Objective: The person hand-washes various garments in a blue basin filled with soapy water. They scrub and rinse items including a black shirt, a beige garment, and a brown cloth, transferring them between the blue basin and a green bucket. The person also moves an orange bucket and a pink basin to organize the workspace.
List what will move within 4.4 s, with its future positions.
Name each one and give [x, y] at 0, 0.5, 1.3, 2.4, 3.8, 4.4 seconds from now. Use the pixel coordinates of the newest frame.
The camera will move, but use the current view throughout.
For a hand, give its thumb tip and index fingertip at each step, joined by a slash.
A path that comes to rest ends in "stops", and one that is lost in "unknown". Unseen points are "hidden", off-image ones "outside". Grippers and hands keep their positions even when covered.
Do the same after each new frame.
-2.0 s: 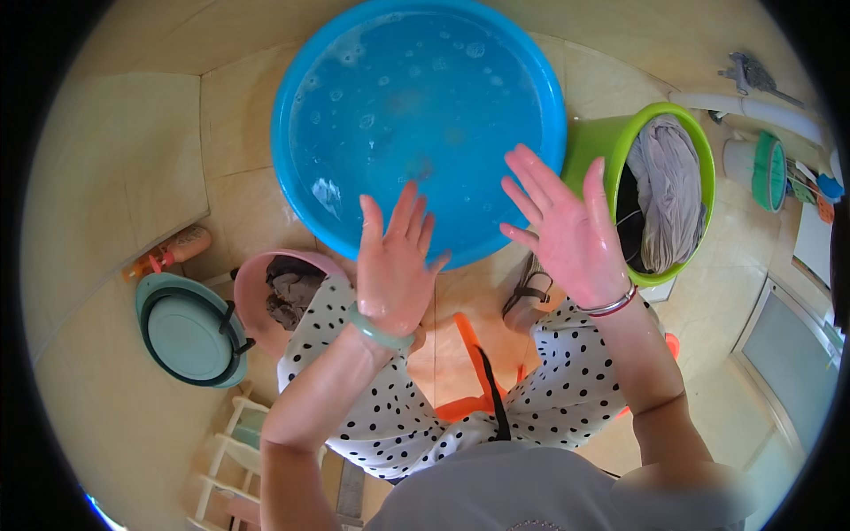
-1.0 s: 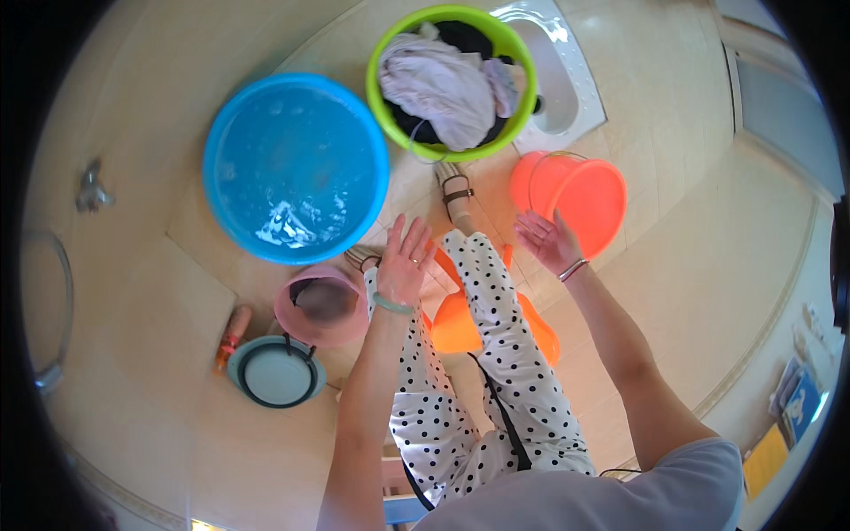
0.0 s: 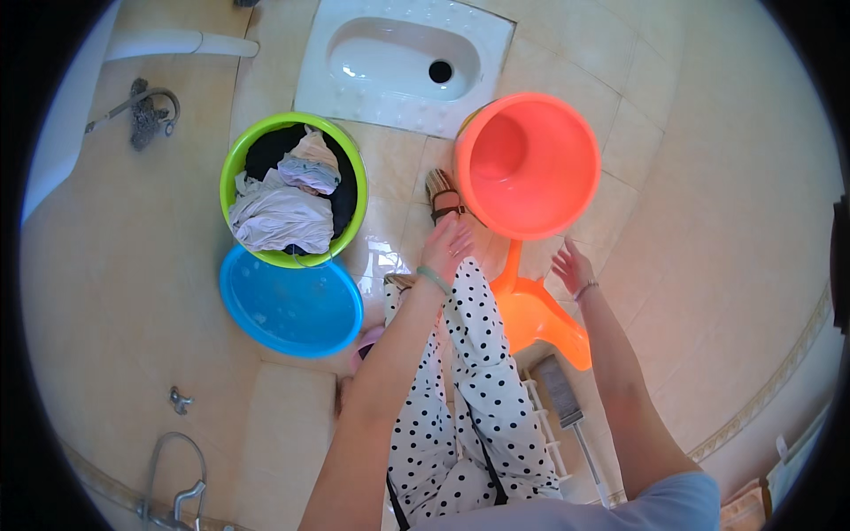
orange plastic bucket: [527, 165] [542, 199] [281, 366] [280, 313] [307, 354] [352, 276]
small orange plastic chair: [537, 313] [537, 313] [537, 313] [537, 313] [543, 316] [609, 283]
left hand: [452, 220]/[454, 213] [431, 300]/[415, 266] [271, 381]/[259, 376] [261, 330]/[249, 322] [319, 439]/[293, 407] [378, 425]/[348, 382]
right hand: [565, 244]/[565, 244] [599, 261]/[598, 251] [341, 338]/[342, 333] [343, 300]/[345, 306] [591, 335]/[590, 328] [655, 310]/[655, 303]

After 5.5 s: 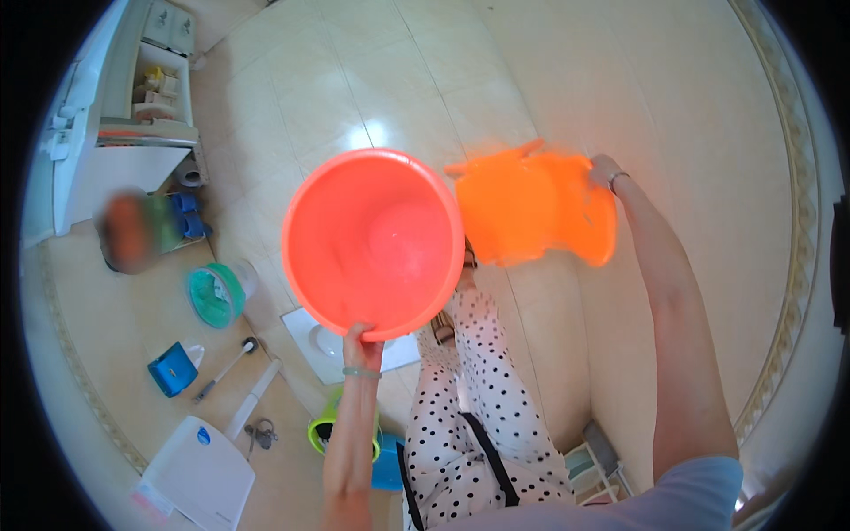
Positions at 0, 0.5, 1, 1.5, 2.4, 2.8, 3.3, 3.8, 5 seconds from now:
orange plastic bucket: [375, 244] [330, 227] [276, 143] [180, 26] outside outside outside outside outside
small orange plastic chair: [534, 207] [541, 212] [575, 219] stops
left hand: [369, 323]/[366, 308] [327, 306]/[325, 291] [258, 240]/[260, 227] [157, 99]/[163, 100] outside outside/[162, 5] outside outside [135, 46]/[143, 43]
right hand: [589, 180]/[588, 173] [600, 173]/[602, 165] [379, 40]/[383, 55] unknown

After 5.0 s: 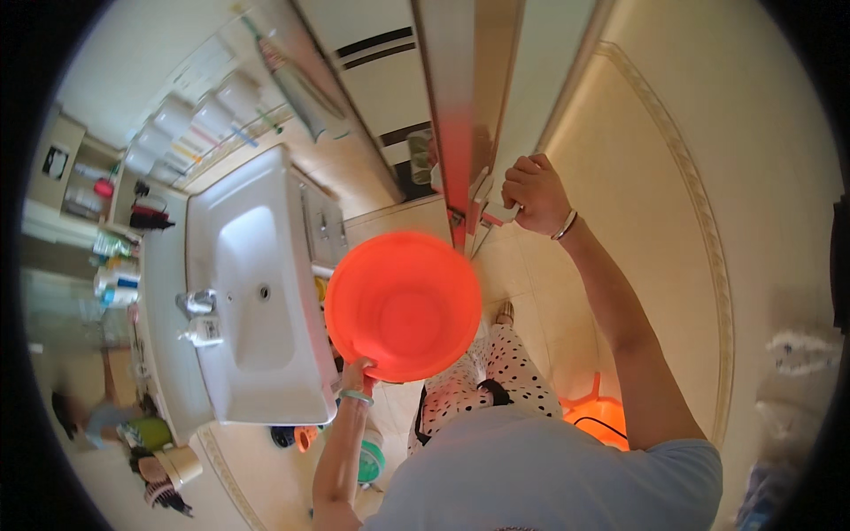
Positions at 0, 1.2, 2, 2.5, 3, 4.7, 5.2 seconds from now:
orange plastic bucket: [404, 307] [539, 282] [546, 279] [555, 283] [546, 282] [535, 295] [535, 295]
frosted glass door: [511, 106] [686, 122] [657, 220] [657, 220] [657, 220] hidden hidden
left hand: [373, 357]/[364, 338] [507, 305]/[505, 288] [517, 282]/[517, 271] [530, 279]/[530, 267] [523, 272]/[521, 262] [621, 435]/[618, 434] [634, 476]/[631, 474]
right hand: [518, 194]/[518, 193] [704, 198]/[694, 186] [634, 282]/[635, 278] [583, 320]/[577, 321] [559, 334]/[554, 335] [542, 530]/[545, 523] outside

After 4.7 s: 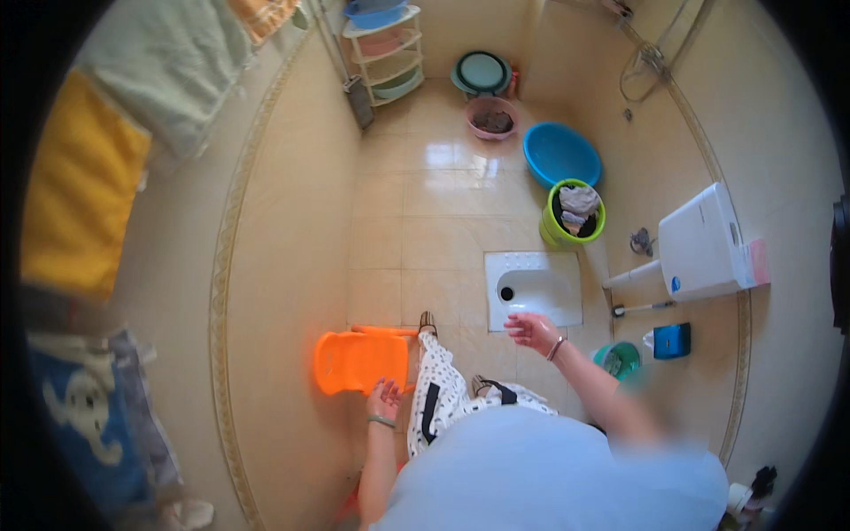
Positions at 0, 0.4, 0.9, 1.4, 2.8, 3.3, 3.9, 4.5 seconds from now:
pink basin with brown clothes: [491, 119] [491, 119] [491, 119] [491, 119] [451, 142] [383, 203] [394, 188] [394, 188]
left hand: [379, 381]/[381, 376] [359, 269]/[362, 266] [433, 189]/[435, 192] [468, 155]/[469, 161] [435, 169]/[434, 170] [383, 235]/[385, 236] [405, 205]/[406, 211] [529, 177]/[527, 181]
right hand: [520, 315]/[511, 317] [530, 269]/[523, 270] [555, 260]/[550, 261] [554, 239]/[548, 242] [524, 216]/[519, 220] [532, 238]/[528, 244] [519, 234]/[515, 239] [565, 251]/[555, 252]

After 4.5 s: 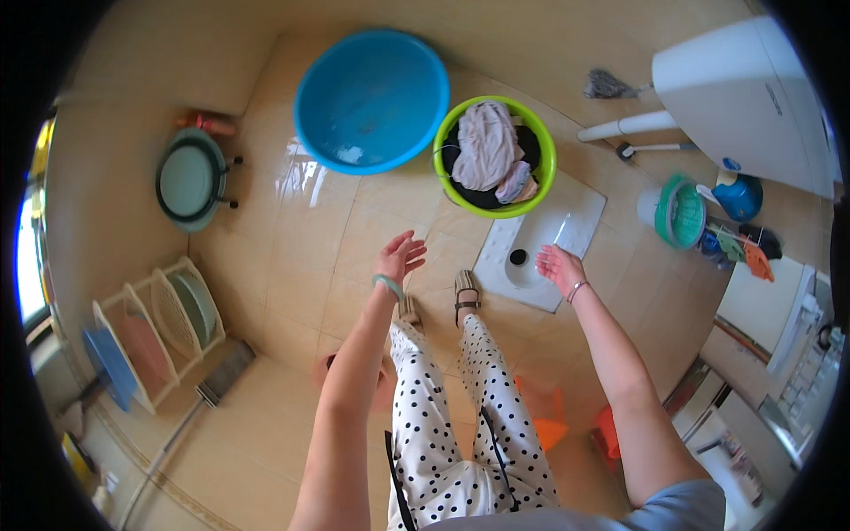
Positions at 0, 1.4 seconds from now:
left hand: [408, 237]/[410, 231] [430, 135]/[417, 137]
right hand: [554, 243]/[543, 248] [537, 190]/[535, 208]

